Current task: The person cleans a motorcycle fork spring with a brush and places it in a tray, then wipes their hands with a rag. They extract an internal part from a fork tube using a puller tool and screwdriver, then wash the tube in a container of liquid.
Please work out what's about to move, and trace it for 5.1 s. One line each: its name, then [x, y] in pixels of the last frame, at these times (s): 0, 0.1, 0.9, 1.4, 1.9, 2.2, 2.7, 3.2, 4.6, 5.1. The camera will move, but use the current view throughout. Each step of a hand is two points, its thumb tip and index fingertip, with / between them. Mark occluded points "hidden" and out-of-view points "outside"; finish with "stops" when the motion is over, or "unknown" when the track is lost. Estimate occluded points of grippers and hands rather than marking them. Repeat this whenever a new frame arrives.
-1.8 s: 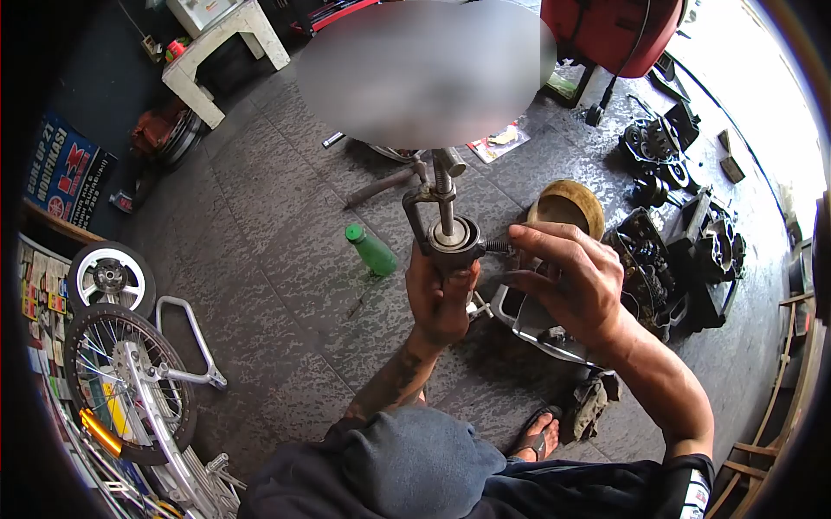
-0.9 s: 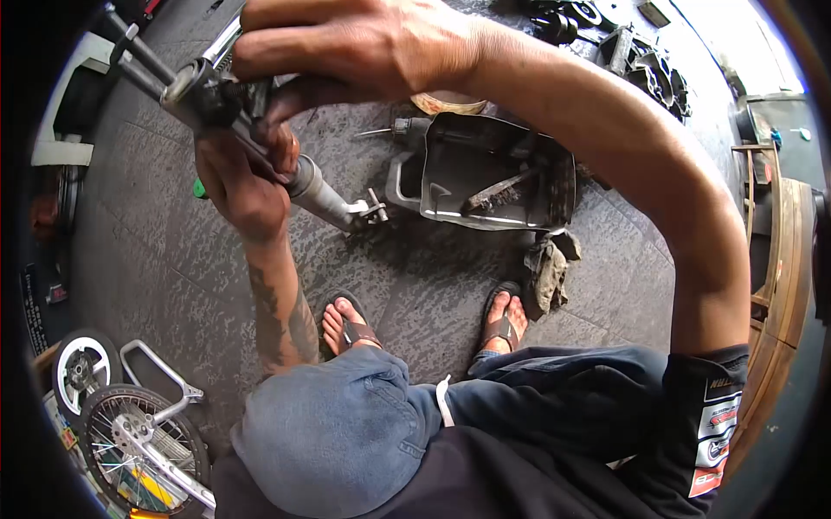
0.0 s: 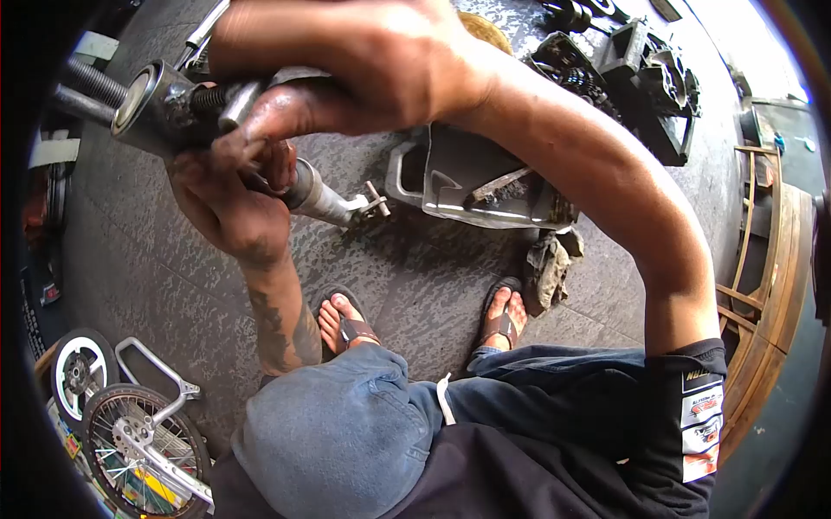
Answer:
silver motorcycle fork tube: [286, 179] [290, 174] [227, 158] [312, 111] [304, 120] [365, 150] [303, 231] [325, 193] [315, 245] [330, 204]
metal T-handle puller tool: [136, 101] [144, 92] [161, 87] [203, 52] [339, 0] [433, 42] [329, 137] [328, 129] [299, 215] [252, 162]
left hand: [176, 159]/[241, 134] [173, 143]/[253, 125] [197, 160]/[232, 105] [277, 179]/[335, 87] [308, 208]/[281, 99] [362, 222]/[324, 135] [355, 285]/[287, 162] [346, 243]/[313, 154] [350, 277]/[273, 184] [328, 267]/[316, 163]
right hand: [234, 158]/[263, 44] [232, 133]/[269, 43] [266, 177]/[272, 72] unknown

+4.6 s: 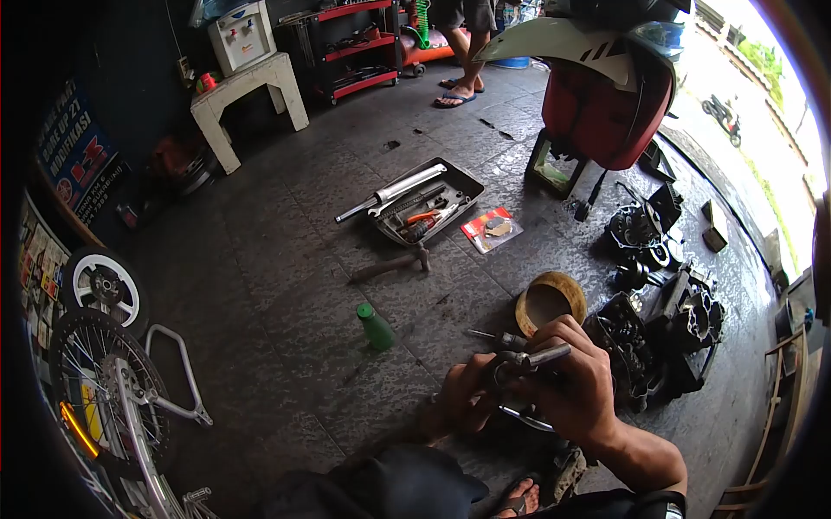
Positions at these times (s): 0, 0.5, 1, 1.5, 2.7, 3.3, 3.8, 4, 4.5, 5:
silver motorcycle fork tube: [500, 378] [509, 366] [514, 358] [501, 374] [502, 396] [504, 377] [502, 368] [501, 371] [515, 357] [504, 381]
metal T-handle puller tool: [519, 362] [528, 345] [522, 345] [507, 357] [517, 388] [522, 363] [509, 352] [516, 354] [526, 340] [522, 366]
left hand: [504, 394]/[498, 351] [501, 387]/[506, 350] [512, 383]/[503, 343] [489, 397]/[498, 344] [467, 402]/[511, 390] [479, 400]/[495, 339] [497, 392]/[495, 342] [480, 387]/[507, 334] [508, 379]/[502, 343] [473, 398]/[507, 354]
right hand: [510, 386]/[527, 362] [557, 371]/[586, 333] [542, 336]/[594, 355] [518, 376]/[537, 338] [561, 416]/[533, 351] [518, 386]/[546, 299] [522, 352]/[556, 342] [549, 393]/[534, 309] [526, 349]/[575, 330] [559, 387]/[542, 325]

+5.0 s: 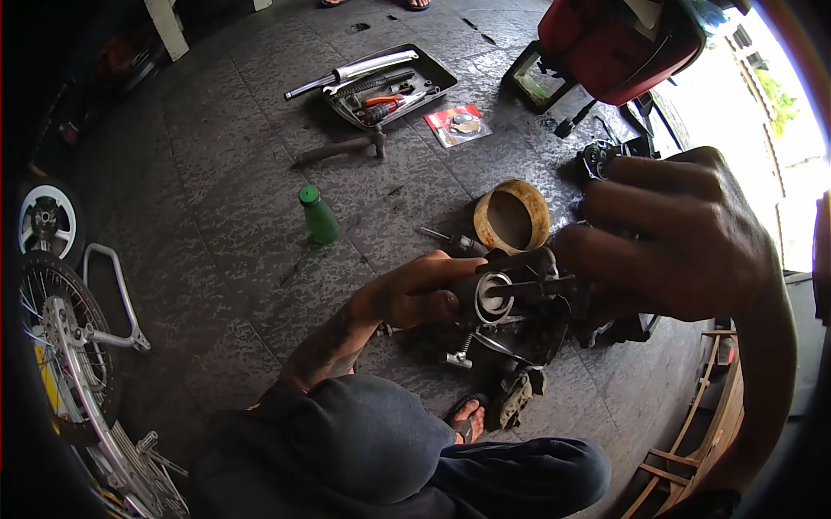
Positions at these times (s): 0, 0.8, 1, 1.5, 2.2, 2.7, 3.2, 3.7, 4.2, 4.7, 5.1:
silver motorcycle fork tube: [491, 297] [486, 298] [491, 285] [495, 283] [493, 275] [500, 284] [474, 265] [400, 235] [445, 298] [463, 284] [446, 261]
metal T-handle puller tool: [528, 283] [524, 283] [524, 266] [532, 265] [520, 254] [531, 268] [499, 247] [388, 192] [403, 202] [405, 220] [380, 235]
left hand: [450, 316]/[496, 263] [444, 308]/[500, 270] [454, 319]/[486, 249] [468, 305]/[503, 234] [475, 305]/[479, 257] [502, 336]/[528, 260] [504, 317]/[504, 245] [427, 245]/[406, 219] [430, 239]/[422, 226] [443, 258]/[427, 233] [437, 270]/[404, 219]
right hand: [585, 320]/[580, 233] [577, 314]/[571, 232] [555, 293]/[581, 239] [589, 303]/[596, 213] [553, 258]/[595, 258] [553, 304]/[601, 250] [529, 254]/[563, 221] [607, 418]/[569, 411] [623, 497]/[606, 457] [610, 455]/[607, 444] [501, 262]/[506, 260]

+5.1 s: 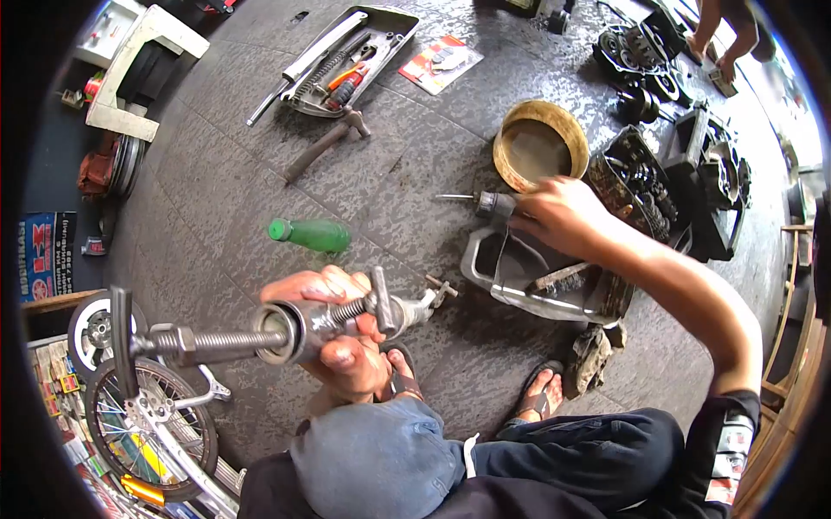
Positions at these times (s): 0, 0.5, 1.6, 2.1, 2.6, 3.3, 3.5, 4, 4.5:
silver motorcycle fork tube: [364, 319] [263, 287] [482, 320] [486, 313] [445, 300] [465, 287] [458, 300] [461, 314] [464, 270]
metal T-handle puller tool: [247, 337] [238, 289] [535, 279] [543, 271] [461, 253] [492, 241] [486, 252] [482, 264] [479, 219]
screwdriver: [456, 197] [452, 193] [543, 442] [531, 419] [472, 426] [487, 435] [454, 469] outside [690, 433]
left hand: [326, 359]/[304, 272] [286, 301]/[288, 243] [525, 361]/[473, 271] [532, 357]/[480, 265] [498, 348]/[444, 246] [523, 336]/[470, 244] [518, 358]/[467, 254] [504, 379]/[488, 251] [516, 330]/[482, 238]
right hand: [526, 223]/[532, 217] [471, 195]/[470, 191] [646, 430]/[617, 419] [654, 417]/[583, 408] [638, 411]/[534, 406] [666, 403]/[575, 394] [677, 395]/[536, 413] [696, 473]/[621, 465] [706, 397]/[630, 362]

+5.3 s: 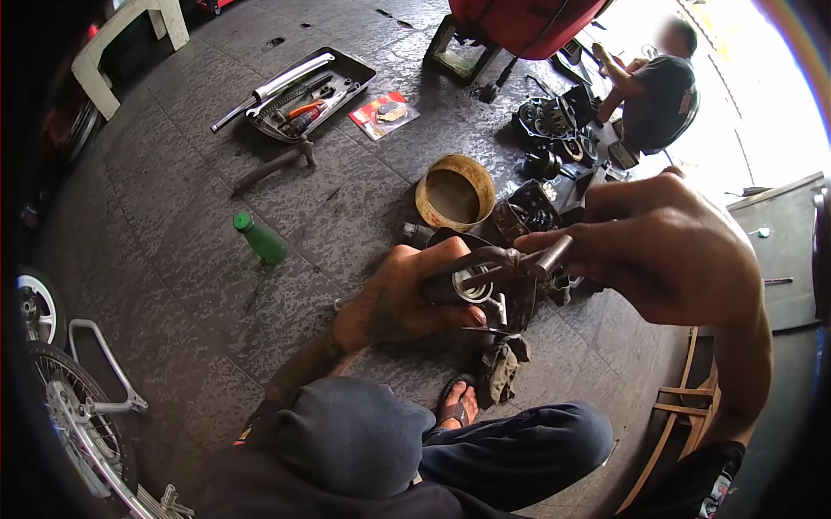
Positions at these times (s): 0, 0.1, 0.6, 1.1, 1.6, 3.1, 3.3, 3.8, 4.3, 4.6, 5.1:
silver motorcycle fork tube: [470, 283] [470, 274] [435, 225] [437, 230] [446, 256] [442, 228] [441, 227] [431, 231] [451, 219] [463, 252] [460, 285]
metal T-handle puller tool: [501, 267] [502, 257] [458, 196] [462, 201] [476, 233] [471, 199] [470, 198] [458, 205] [478, 186] [500, 226] [499, 259]
screwdriver: [522, 249] [526, 241] [484, 232] [477, 230] [499, 232] [482, 238] [477, 232] [468, 221] [478, 202] [514, 227] [522, 253]
left hand: [490, 339]/[476, 266] [490, 324]/[471, 256] [461, 259]/[442, 197] [462, 266]/[447, 202] [463, 308]/[452, 243] [468, 271]/[444, 218] [465, 266]/[443, 211] [455, 274]/[447, 203] [470, 253]/[452, 210] [478, 294]/[472, 234] [461, 278]/[463, 280]
right hand: [596, 268]/[542, 249] [589, 263]/[539, 240] [557, 288]/[509, 227] [566, 273]/[494, 225] [579, 243]/[513, 224] [551, 275]/[500, 234] [551, 273]/[492, 231] [563, 249]/[481, 208] [563, 225]/[506, 192] [564, 243]/[536, 224] [573, 289]/[538, 268]

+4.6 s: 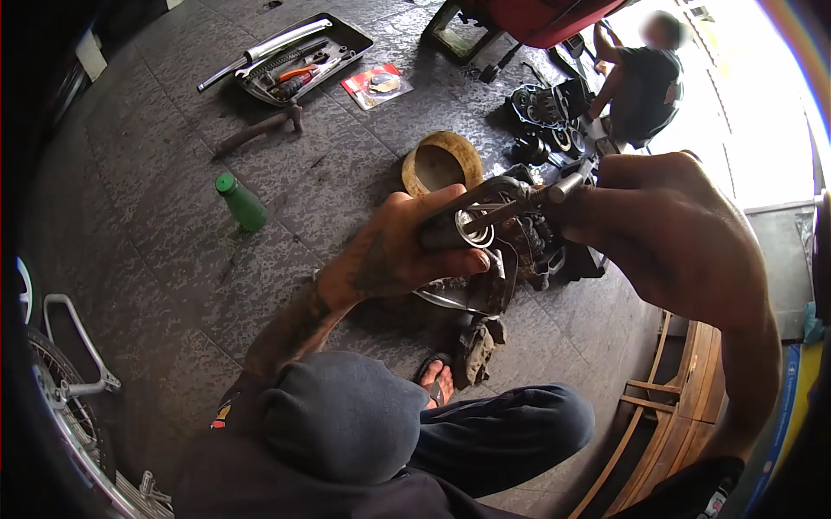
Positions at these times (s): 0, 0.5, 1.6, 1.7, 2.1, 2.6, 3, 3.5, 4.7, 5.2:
silver motorcycle fork tube: [471, 227] [470, 260] [413, 290] [409, 290] [409, 286] [473, 290] [469, 270] [449, 223] [443, 244] [445, 237]
metal T-handle puller tool: [512, 204] [511, 236] [520, 368] [518, 369] [513, 371] [514, 288] [503, 262] [468, 188] [468, 223] [465, 214]
screwdriver: [535, 205] [544, 232] [552, 328] [550, 330] [542, 326] [561, 313] [533, 285] [479, 218] hidden hidden
left hand: [485, 272]/[482, 210] [474, 253]/[469, 256] [494, 362]/[474, 352] [490, 364]/[480, 356] [497, 364]/[484, 358] [477, 271]/[461, 283] [481, 258]/[458, 278] [447, 182]/[453, 229] [442, 223]/[462, 243] [445, 204]/[459, 234]
right hand: [583, 227]/[558, 205] [591, 272]/[560, 249] [599, 328]/[562, 317] [598, 328]/[562, 317] [577, 322]/[555, 315] [581, 325]/[576, 289] [536, 309]/[534, 270] [509, 252]/[510, 219] [490, 262]/[496, 243] [478, 247]/[481, 199]

